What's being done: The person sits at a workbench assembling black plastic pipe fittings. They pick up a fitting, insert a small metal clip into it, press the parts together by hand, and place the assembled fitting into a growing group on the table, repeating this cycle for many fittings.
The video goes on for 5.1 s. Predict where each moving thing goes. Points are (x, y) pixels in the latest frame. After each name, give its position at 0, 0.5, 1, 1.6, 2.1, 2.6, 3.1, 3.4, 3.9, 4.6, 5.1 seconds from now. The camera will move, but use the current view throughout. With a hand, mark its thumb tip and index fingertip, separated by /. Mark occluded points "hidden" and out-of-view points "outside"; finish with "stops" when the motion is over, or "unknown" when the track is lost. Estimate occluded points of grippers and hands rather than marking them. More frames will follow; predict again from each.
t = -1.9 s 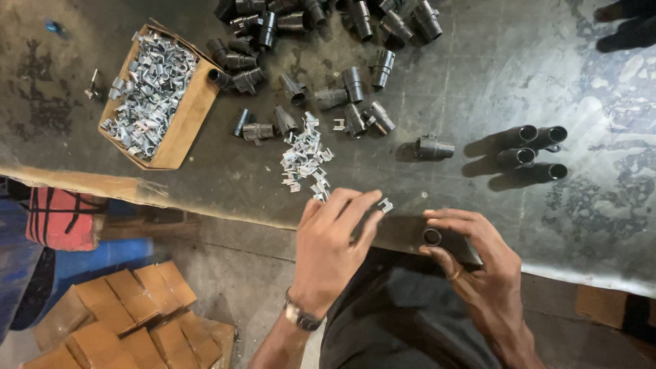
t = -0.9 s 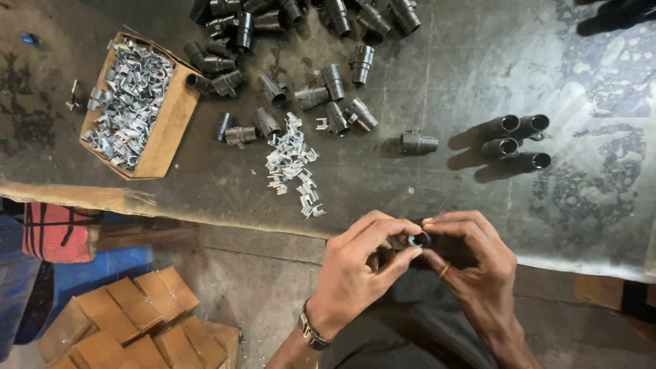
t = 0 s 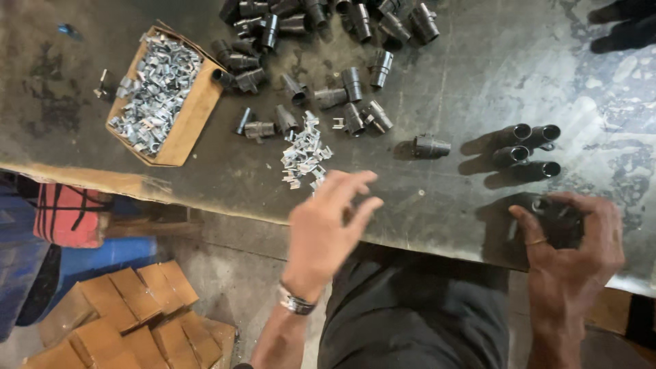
black plastic pipe fitting: (432, 148) (431, 145) (422, 206) (426, 236) (432, 236) (430, 230) (493, 164) stops
black plastic pipe fitting: (353, 119) (353, 119) (353, 119) (353, 119) (353, 119) (353, 119) (353, 119) (353, 119) (406, 193) (422, 230) (424, 232)
black plastic pipe fitting: (378, 117) (378, 117) (378, 117) (378, 117) (378, 117) (378, 117) (378, 117) (381, 116) (340, 131) stops
small metal clip: hidden (329, 203) (380, 218) (401, 235) (422, 236) (428, 229) hidden hidden hidden hidden hidden
small metal clip: hidden hidden hidden hidden hidden hidden hidden (319, 203) (354, 212) (376, 223) (388, 229)
left hand: (378, 202)/(373, 176) (335, 210)/(333, 197) (386, 226)/(381, 214) (399, 245)/(398, 225) (422, 249)/(415, 228) (436, 248)/(429, 220) (428, 187)/(419, 156) (330, 208)/(314, 187) (356, 222)/(359, 202) (374, 224)/(375, 213) (376, 225)/(380, 219)
right hand: (511, 217)/(552, 211) (441, 168)/(442, 131) (419, 217)/(433, 192) (415, 244)/(436, 220) (423, 242)/(441, 223) (433, 235)/(448, 217) (440, 237)/(456, 232) (359, 153)/(365, 106) (409, 208)/(416, 170) (421, 242)/(431, 217) (408, 236)/(422, 214)

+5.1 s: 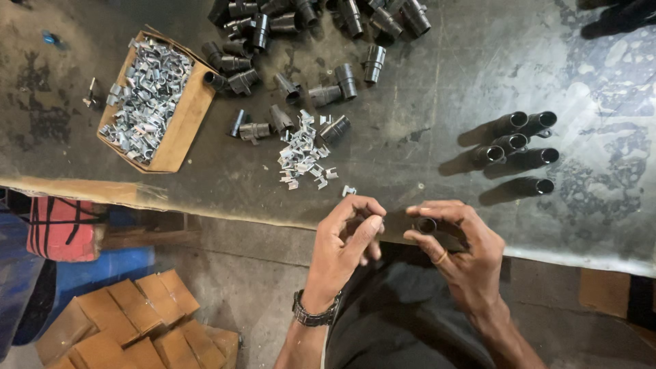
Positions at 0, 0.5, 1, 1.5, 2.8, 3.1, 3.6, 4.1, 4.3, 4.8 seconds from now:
black plastic pipe fitting: (425, 225) (415, 230) (414, 232) (474, 169) hidden (477, 172) stops
black plastic pipe fitting: (335, 129) (335, 129) (335, 129) (335, 129) (405, 194) (418, 205) (418, 214) (408, 226) (404, 230) (410, 231)
small metal clip: (388, 225) (402, 232) (412, 232) hidden hidden hidden hidden hidden hidden hidden
small metal clip: (348, 192) (348, 192) (348, 192) (348, 192) (360, 191) (359, 184) (382, 160) stops
small metal clip: hidden hidden hidden hidden hidden hidden (327, 196) (333, 207) (352, 213) (394, 232)
left hand: (376, 222)/(380, 216) (404, 242)/(397, 221) (417, 250)/(412, 211) (479, 182)/(471, 151) (369, 198)/(362, 171) (355, 203)/(353, 193) (321, 205)/(317, 186) (341, 208)/(330, 199) (362, 217)/(358, 206) (396, 242)/(391, 224)
right hand: (409, 231)/(422, 209) (408, 241)/(419, 211) (412, 243)/(424, 214) (464, 231)/(485, 211) (414, 198)/(406, 173) (418, 216)/(417, 189) (409, 228)/(412, 197) (395, 241)/(403, 215) (391, 247)/(402, 216) (404, 247)/(413, 219)

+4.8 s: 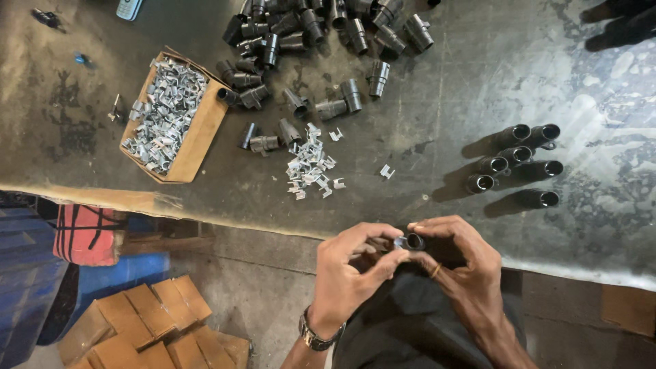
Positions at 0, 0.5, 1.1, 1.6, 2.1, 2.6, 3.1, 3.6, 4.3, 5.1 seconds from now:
black plastic pipe fitting: (415, 242) (414, 244) (471, 205) stops
black plastic pipe fitting: hidden hidden hidden hidden hidden hidden (373, 152) (416, 199) (395, 241) (420, 264)
black plastic pipe fitting: hidden hidden hidden hidden hidden hidden (382, 117) (368, 119) stops
small metal clip: (387, 171) (387, 171) (387, 171) hidden hidden hidden hidden hidden (368, 237) (389, 262)
left hand: (402, 252)/(397, 234) (418, 254)/(405, 234) (466, 216)/(456, 190) (370, 223)/(363, 215) (366, 238)/(359, 232) (365, 233)/(358, 230) (358, 229)/(351, 223) (348, 231)/(344, 214) (370, 245)/(363, 229) (393, 271)/(384, 255)
right hand: (410, 257)/(420, 229) (413, 258)/(421, 232) (466, 249)/(497, 242) (372, 178)/(370, 152) unknown

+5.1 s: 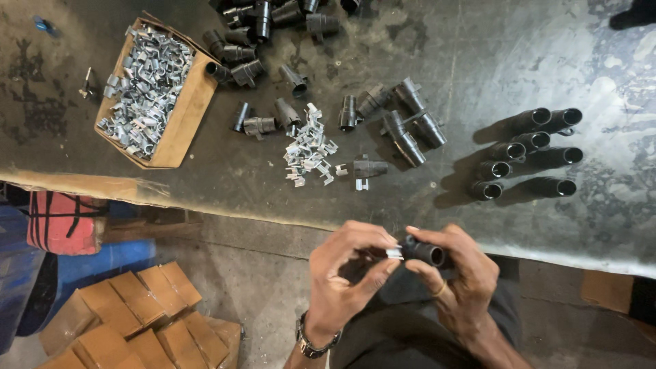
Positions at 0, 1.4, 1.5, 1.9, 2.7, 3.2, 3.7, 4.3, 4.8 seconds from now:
black plastic pipe fitting: (423, 252) (420, 249) (419, 250) (466, 179) (466, 173) stops
black plastic pipe fitting: (370, 168) (370, 168) (370, 168) (370, 168) (386, 189) (402, 215) (415, 232) (420, 241) (419, 250)
small metal clip: (362, 184) (362, 184) (362, 184) (362, 184) (359, 200) (367, 217) (376, 235) (392, 247) (413, 253)
left hand: (396, 260)/(387, 243) (425, 267)/(417, 234) (430, 267)/(421, 227) (463, 197)/(456, 165) (363, 207)/(354, 186) (380, 225)/(376, 200) (376, 244)/(366, 219) (390, 255)/(387, 234) (408, 264)/(407, 242)
right hand: (406, 257)/(418, 227) (419, 260)/(427, 230) (422, 258)/(434, 225) (468, 243)/(493, 237) (401, 204)/(400, 174) (408, 229)/(420, 199) (408, 247)/(411, 216) (419, 254)/(414, 231) (412, 260)/(419, 230)

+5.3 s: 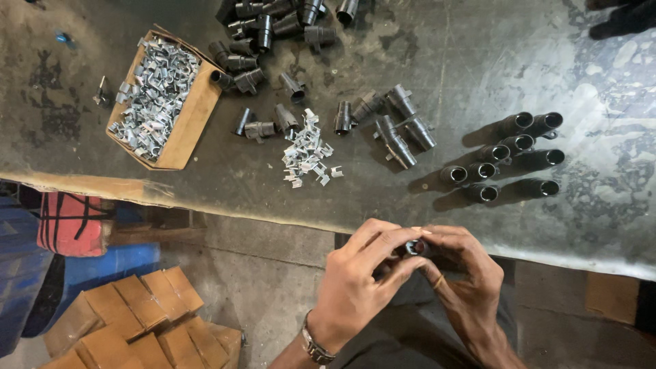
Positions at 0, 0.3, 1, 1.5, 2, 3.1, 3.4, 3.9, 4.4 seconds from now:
black plastic pipe fitting: (416, 247) (418, 248) (450, 196) hidden hidden hidden hidden hidden hidden
black plastic pipe fitting: (402, 154) (402, 154) (402, 154) (402, 154) (401, 202) (388, 226) (390, 224) (387, 218) (365, 191)
small metal clip: (336, 171) (336, 171) (336, 171) (338, 178) (358, 208) (373, 229) (377, 226) hidden hidden
left hand: (423, 264)/(417, 226) (417, 261)/(417, 235) (450, 212)/(437, 186) (344, 182)/(339, 168) (362, 220)/(359, 209) (379, 240)/(369, 221) (382, 239)/(373, 219) (389, 237)/(386, 196) (374, 202)/(370, 180)
right hand: (415, 259)/(427, 234) (418, 259)/(428, 237) (455, 245)/(483, 230) (394, 176)/(414, 150) (401, 218)/(410, 190) (388, 239)/(392, 209) (390, 236)/(395, 206) (391, 229)/(398, 199) (388, 230)/(408, 194)

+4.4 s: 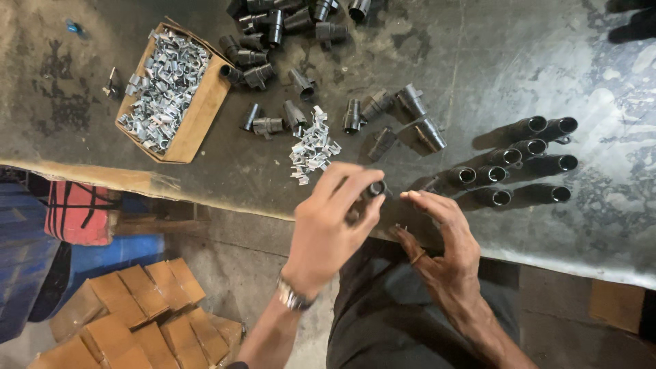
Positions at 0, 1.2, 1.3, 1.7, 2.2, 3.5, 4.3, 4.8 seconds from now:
black plastic pipe fitting: (462, 176) (462, 176) (462, 176) (462, 176) (462, 176) (462, 176) (462, 176) (505, 162)
black plastic pipe fitting: hidden hidden hidden hidden hidden (465, 201) (465, 201) (503, 183)
black plastic pipe fitting: (372, 191) (383, 181) (383, 181) (383, 181) (383, 181) (383, 181) (417, 186) (467, 169)
black plastic pipe fitting: (425, 187) (445, 215) (440, 211) (458, 255) (448, 263) (458, 250) hidden hidden
small metal clip: hidden (405, 227) (404, 227) (405, 239) (407, 256) hidden hidden hidden
left hand: (380, 201)/(377, 179) (410, 236)/(401, 217) (406, 238)/(403, 218) (405, 250)/(408, 225) (416, 267)/(404, 239) (441, 255)/(431, 233) (425, 216)/(400, 163) (457, 193)/(448, 124)
right hand: (393, 230)/(415, 195) (434, 234)/(427, 200) (436, 231)/(431, 201) (443, 257)/(459, 234) (440, 275)/(447, 244) (439, 264)/(478, 235) (484, 232)/(565, 192) (469, 218)/(579, 163)

